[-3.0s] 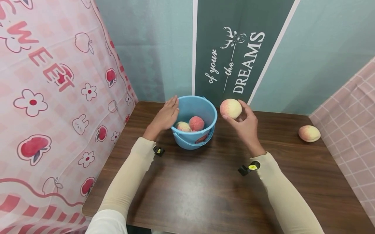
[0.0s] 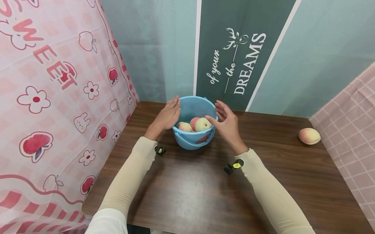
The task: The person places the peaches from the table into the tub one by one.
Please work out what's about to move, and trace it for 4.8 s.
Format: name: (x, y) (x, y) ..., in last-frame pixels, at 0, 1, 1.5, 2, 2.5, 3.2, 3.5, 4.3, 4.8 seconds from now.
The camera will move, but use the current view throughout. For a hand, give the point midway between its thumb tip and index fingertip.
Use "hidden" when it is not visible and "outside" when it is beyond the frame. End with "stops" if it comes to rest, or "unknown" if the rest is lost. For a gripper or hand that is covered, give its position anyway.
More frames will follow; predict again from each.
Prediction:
right hand: (216, 108) (232, 111) (238, 114) (246, 122) (255, 129) (268, 135) (273, 137) (284, 139) (291, 139)

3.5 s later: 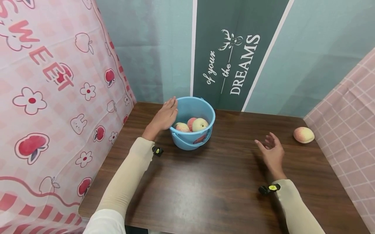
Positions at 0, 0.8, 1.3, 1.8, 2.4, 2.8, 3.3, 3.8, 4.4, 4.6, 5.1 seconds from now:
right hand: (269, 137) (280, 139) (286, 138) (295, 141) (308, 142) (315, 139) (315, 134) (316, 133) (312, 134) (311, 133) (308, 130)

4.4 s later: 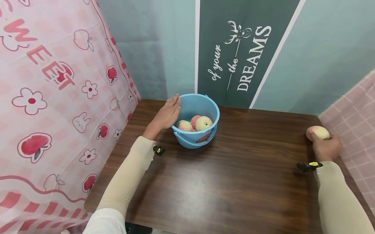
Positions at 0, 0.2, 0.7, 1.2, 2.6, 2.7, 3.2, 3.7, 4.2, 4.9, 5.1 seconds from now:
yellow and pink peach: (318, 134) (316, 134) (311, 131) (306, 123) (284, 100) (283, 99) (273, 96) (259, 97) (243, 99) (226, 98) (222, 99)
right hand: (327, 134) (325, 132) (322, 130) (317, 121) (294, 97) (293, 96) (282, 92) (267, 94) (251, 97) (233, 95) (229, 96)

